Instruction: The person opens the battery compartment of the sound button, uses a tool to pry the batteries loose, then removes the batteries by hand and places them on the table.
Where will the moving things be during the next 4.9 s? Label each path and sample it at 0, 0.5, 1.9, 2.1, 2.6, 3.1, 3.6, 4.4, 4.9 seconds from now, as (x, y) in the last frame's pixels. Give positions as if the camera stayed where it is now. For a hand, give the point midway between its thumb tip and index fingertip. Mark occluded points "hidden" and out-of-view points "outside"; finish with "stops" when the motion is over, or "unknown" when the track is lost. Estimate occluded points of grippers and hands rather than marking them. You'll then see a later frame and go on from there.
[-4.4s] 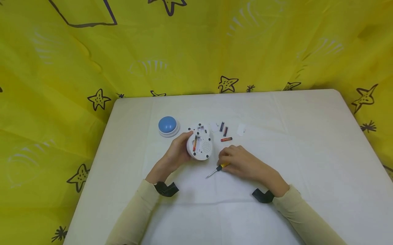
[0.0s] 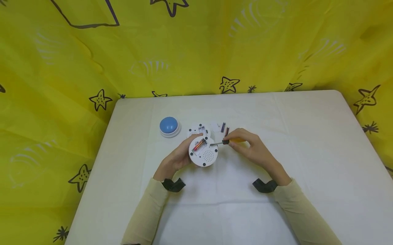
white round sound button: (203, 151) (200, 147) (208, 143) (208, 143) (206, 141) (207, 142) (208, 143) (207, 144) (204, 144)
yellow-handled screwdriver: (226, 142) (227, 153) (223, 163) stops
orange battery: (198, 145) (195, 142) (205, 147) (206, 148) (206, 146) (211, 145) (213, 145) (241, 137) (240, 140)
right hand: (230, 143) (230, 153) (226, 161) (226, 154) (223, 148) (215, 149) (217, 147) (248, 132) (248, 138)

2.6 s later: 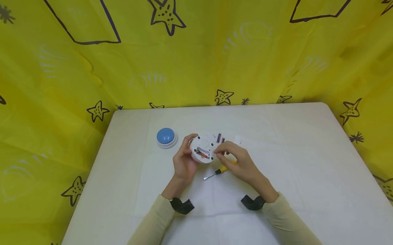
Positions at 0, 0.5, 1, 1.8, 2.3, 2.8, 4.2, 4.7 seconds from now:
white round sound button: (202, 150) (203, 151) (204, 152) (203, 152) (201, 153) (194, 152) (185, 166) (183, 168)
orange battery: (203, 154) (207, 154) (209, 154) (236, 146) (235, 149) stops
left hand: (197, 144) (202, 146) (204, 147) (200, 146) (197, 147) (188, 147) (177, 162) (175, 165)
right hand: (219, 156) (211, 157) (213, 156) (242, 141) (243, 147) (243, 150) (197, 166) (191, 171)

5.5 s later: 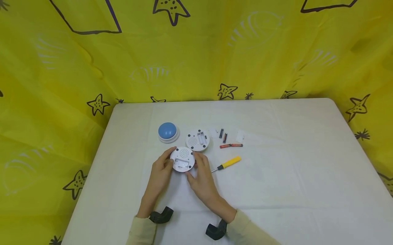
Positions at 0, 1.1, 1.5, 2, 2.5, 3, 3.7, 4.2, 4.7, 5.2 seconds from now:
blue and white sound button: (168, 132) (168, 132) (168, 133) (167, 133) (163, 122) (165, 116) (167, 116) (179, 124) (194, 132) (202, 138)
white battery cover: hidden hidden hidden hidden hidden hidden hidden hidden (201, 129) (208, 133)
left hand: (176, 154) (163, 133) (165, 129) (167, 131) (163, 122) (163, 115) (165, 111) (174, 116) (190, 122) (200, 128)
right hand: (192, 163) (177, 129) (176, 126) (175, 127) (170, 117) (170, 111) (173, 114) (182, 125) (198, 130) (210, 131)

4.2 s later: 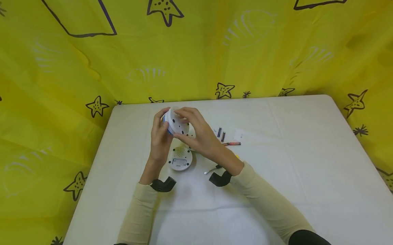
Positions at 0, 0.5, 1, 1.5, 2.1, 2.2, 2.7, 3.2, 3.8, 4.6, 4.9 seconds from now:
blue and white sound button: (175, 124) (189, 131) (198, 138) (200, 141) (202, 143) (202, 143) (203, 142) (203, 142) (200, 142) stops
white battery cover: hidden (197, 128) (204, 132) (204, 134) (204, 134) (205, 134) (205, 132) (207, 139) (223, 136) (247, 134) (247, 137)
left hand: (170, 116) (186, 122) (197, 127) (201, 129) (203, 130) (203, 130) (203, 129) (203, 129) (199, 129) stops
right hand: (178, 125) (194, 129) (206, 130) (208, 133) (211, 135) (211, 135) (212, 135) (215, 140) (232, 139) (257, 137) (257, 141)

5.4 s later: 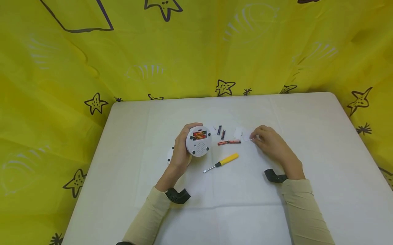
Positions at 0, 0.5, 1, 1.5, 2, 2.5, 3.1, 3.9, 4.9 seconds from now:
yellow-handled screwdriver: (220, 163) (220, 163) (220, 164) (220, 164) (221, 157) (225, 145) (226, 139) (229, 141) (231, 143)
blue and white sound button: (198, 141) (196, 141) (196, 141) (195, 141) (192, 141) (192, 144) (198, 146) (202, 149) (203, 152)
left hand: (198, 127) (197, 126) (196, 127) (193, 127) (191, 128) (192, 130) (197, 133) (204, 137) (203, 138)
right hand: (257, 140) (241, 146) (230, 160) (227, 165) (227, 158) (233, 147) (233, 140) (235, 142) (235, 143)

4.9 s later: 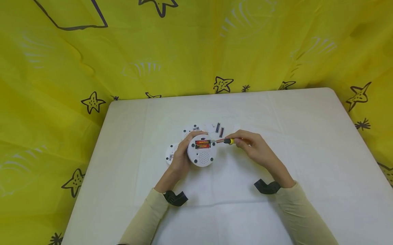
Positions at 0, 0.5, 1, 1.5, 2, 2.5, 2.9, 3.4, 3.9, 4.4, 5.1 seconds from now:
yellow-handled screwdriver: (228, 141) (227, 142) (231, 139) (231, 140) (228, 140) (227, 141) (227, 141) (229, 142) (236, 156) (235, 161) (235, 160)
right hand: (233, 140) (232, 142) (236, 140) (236, 141) (233, 140) (232, 141) (231, 140) (234, 141) (242, 155) (241, 160) (240, 159)

